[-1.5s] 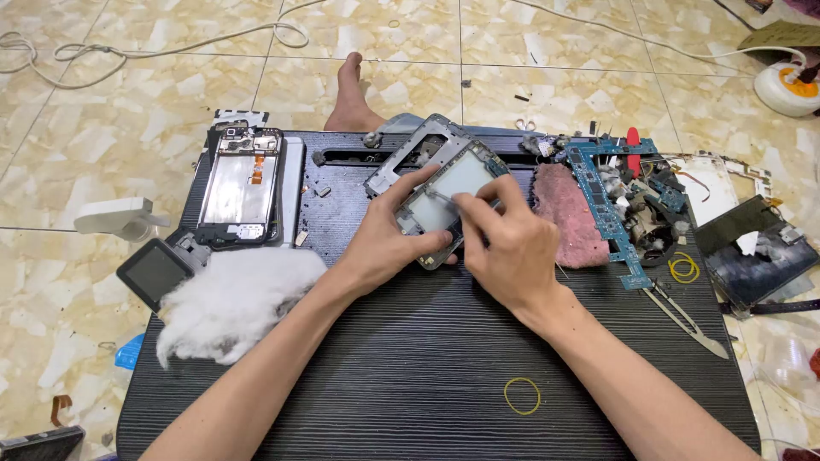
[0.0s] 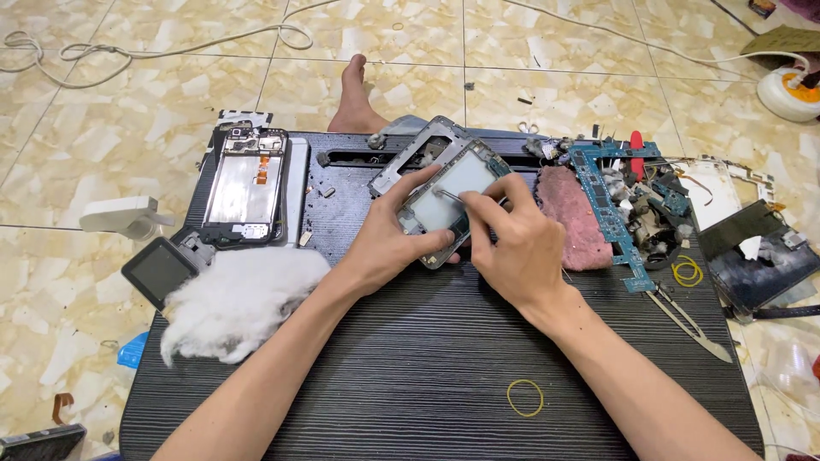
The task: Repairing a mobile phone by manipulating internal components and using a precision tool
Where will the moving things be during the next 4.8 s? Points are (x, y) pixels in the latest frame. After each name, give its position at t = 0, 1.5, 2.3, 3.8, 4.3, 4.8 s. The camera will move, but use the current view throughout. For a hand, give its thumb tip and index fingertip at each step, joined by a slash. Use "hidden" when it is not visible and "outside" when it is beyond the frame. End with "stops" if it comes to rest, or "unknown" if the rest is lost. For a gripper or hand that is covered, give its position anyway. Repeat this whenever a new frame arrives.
metal tweezers with cotton wad tip: (452, 196) (453, 199) (449, 204) (445, 218) (454, 205) (475, 189)
right hand: (472, 204)/(465, 200) (473, 206)/(465, 203) (466, 213)/(458, 211) (466, 224)/(451, 220) (467, 210)/(454, 209) (492, 199)/(480, 196)

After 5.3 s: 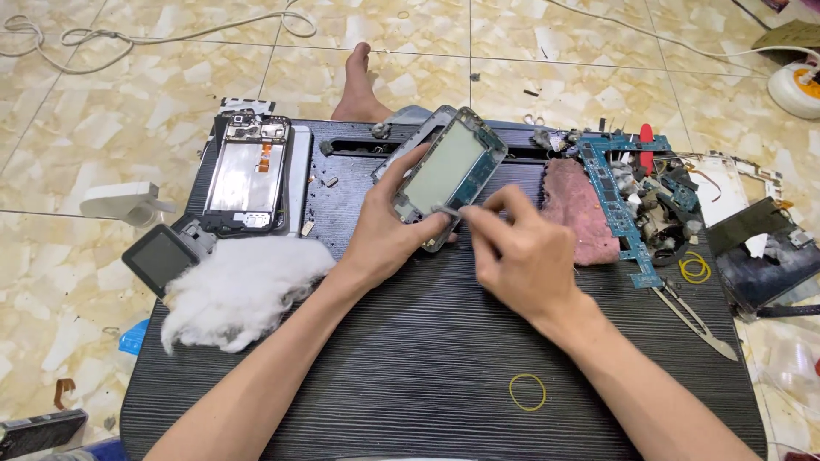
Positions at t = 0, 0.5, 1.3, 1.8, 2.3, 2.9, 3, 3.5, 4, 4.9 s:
metal tweezers with cotton wad tip: (454, 213) (471, 195) (459, 195) (491, 168) (476, 181) (492, 162) (455, 197) (500, 157) (437, 206) (459, 203)
left hand: (447, 217)/(428, 146) (448, 219)/(429, 153) (452, 220)/(435, 152) (455, 227)/(443, 155) (453, 226)/(441, 153) (457, 233)/(443, 155) (450, 225)/(437, 154) (452, 227)/(441, 153) (445, 225)/(438, 155) (443, 215)/(423, 147)
right hand: (476, 221)/(462, 219) (488, 203)/(474, 201) (481, 210)/(463, 201) (500, 183)/(492, 176) (488, 193)/(476, 187) (505, 176)/(497, 168) (472, 210)/(458, 203) (512, 170)/(506, 167) (456, 219)/(442, 213) (478, 215)/(464, 212)

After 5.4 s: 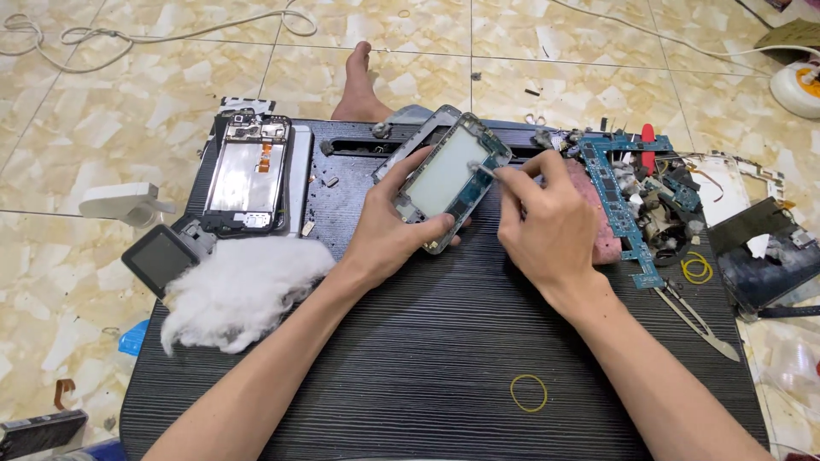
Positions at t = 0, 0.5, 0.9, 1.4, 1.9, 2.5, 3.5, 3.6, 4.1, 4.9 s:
metal tweezers with cotton wad tip: (488, 172) (449, 200) (465, 191) (491, 168) (485, 173) (493, 152) (449, 186) (438, 195) (430, 203) (416, 211)
left hand: (448, 221)/(430, 149) (459, 233)/(445, 158) (470, 246)/(459, 168) (463, 241)/(456, 164) (465, 244)/(458, 163) (463, 245)/(455, 163) (449, 223)/(437, 152) (429, 205)/(430, 141) (383, 152)/(429, 145) (384, 158)/(430, 162)
right hand: (509, 182)/(498, 177) (472, 215)/(457, 206) (485, 201)/(471, 196) (505, 181)/(495, 178) (500, 184)/(487, 179) (509, 169)/(495, 156) (472, 200)/(452, 196) (465, 207)/(445, 194) (453, 212)/(432, 204) (441, 222)/(419, 218)

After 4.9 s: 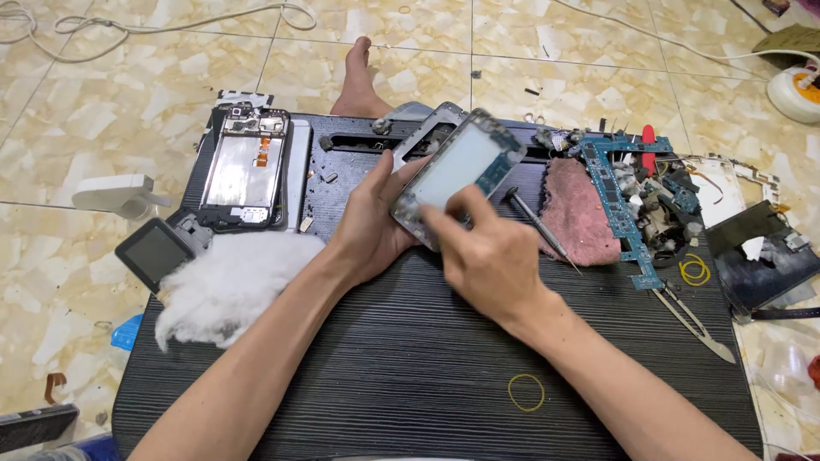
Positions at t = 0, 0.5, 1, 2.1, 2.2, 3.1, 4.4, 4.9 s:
phone chassis with blue circuit board: (457, 175) (448, 174) (447, 167) (446, 168) (442, 166) (439, 164) (434, 155) (430, 153)
metal tweezers with cotton wad tip: (418, 210) (425, 212) (437, 200) (436, 210) (433, 209) (448, 200) (448, 213) (448, 219)
left hand: (385, 156)/(432, 161) (383, 145)/(434, 156) (379, 142)/(431, 148) (391, 146)/(423, 131) (390, 143)/(422, 127) (387, 143)/(421, 128) (388, 148)/(403, 118) (386, 151)/(396, 119)
right hand: (443, 221)/(421, 217) (448, 229)/(429, 220) (458, 211)/(439, 203) (459, 221)/(440, 214) (456, 219)/(437, 213) (470, 210)/(454, 203) (470, 222)/(453, 219) (472, 225)/(458, 224)

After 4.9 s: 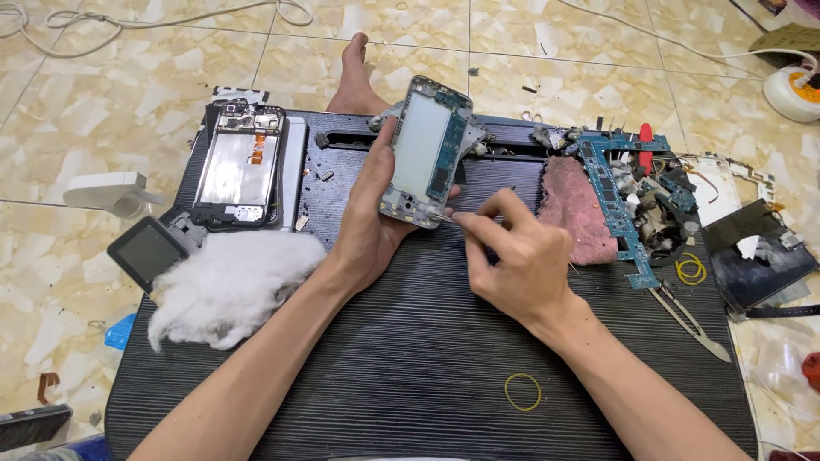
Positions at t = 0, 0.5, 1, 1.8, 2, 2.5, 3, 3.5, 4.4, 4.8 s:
metal tweezers with cotton wad tip: (446, 218) (461, 197) (462, 197) (450, 209) (446, 205) (438, 219) (458, 211) (440, 219) (447, 220) (441, 217)
left hand: (384, 149)/(394, 117) (435, 176)/(432, 159) (444, 181)/(437, 174) (417, 200)/(396, 115) (418, 200)/(394, 122) (414, 197)/(384, 117) (419, 199)/(392, 117) (420, 198)/(393, 119) stops
right hand: (470, 224)/(456, 223) (472, 204)/(461, 196) (472, 205)/(464, 192) (471, 213)/(458, 211) (469, 212)/(454, 209) (461, 227)/(445, 226) (480, 216)/(467, 218) (464, 222)/(449, 225) (475, 228)/(455, 225) (475, 227)/(448, 219)

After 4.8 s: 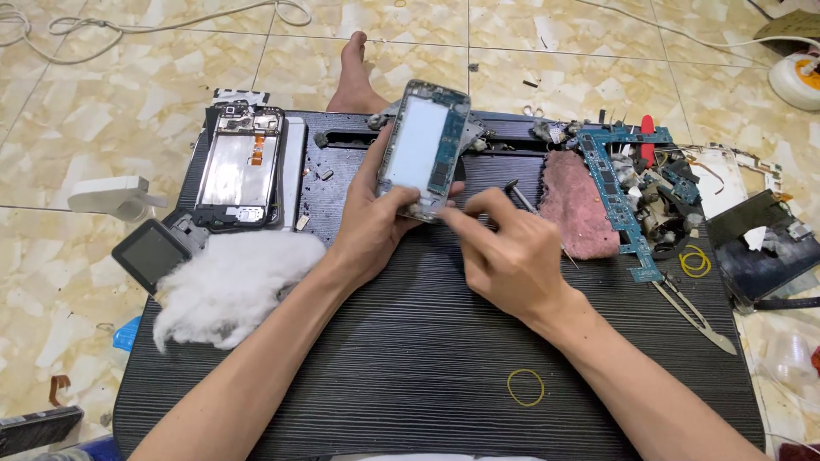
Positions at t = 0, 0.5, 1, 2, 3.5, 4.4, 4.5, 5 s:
phone chassis with blue circuit board: (424, 150) (448, 210) (452, 233) (455, 235) (429, 271) (442, 239) (443, 215) (433, 195)
metal tweezers with cotton wad tip: (436, 213) (536, 154) (524, 158) (559, 182) stops
gray phone midframe with cutout: (471, 131) (471, 131) (471, 131) (416, 159) (432, 241) (441, 218) (440, 208) (433, 199)
left hand: (417, 195)/(388, 121) (413, 237)/(430, 177) (422, 248)/(432, 198) (445, 272)/(415, 209) (335, 219)/(349, 174) (388, 190)/(379, 168) (395, 184)/(378, 161) (380, 185)/(369, 157)
right hand: (471, 222)/(445, 215) (553, 164)/(543, 159) (538, 167)/(533, 162) (456, 180)/(396, 125) (469, 263)/(411, 208) (467, 254)/(433, 193) (461, 247)/(439, 186) (492, 169)/(480, 141)

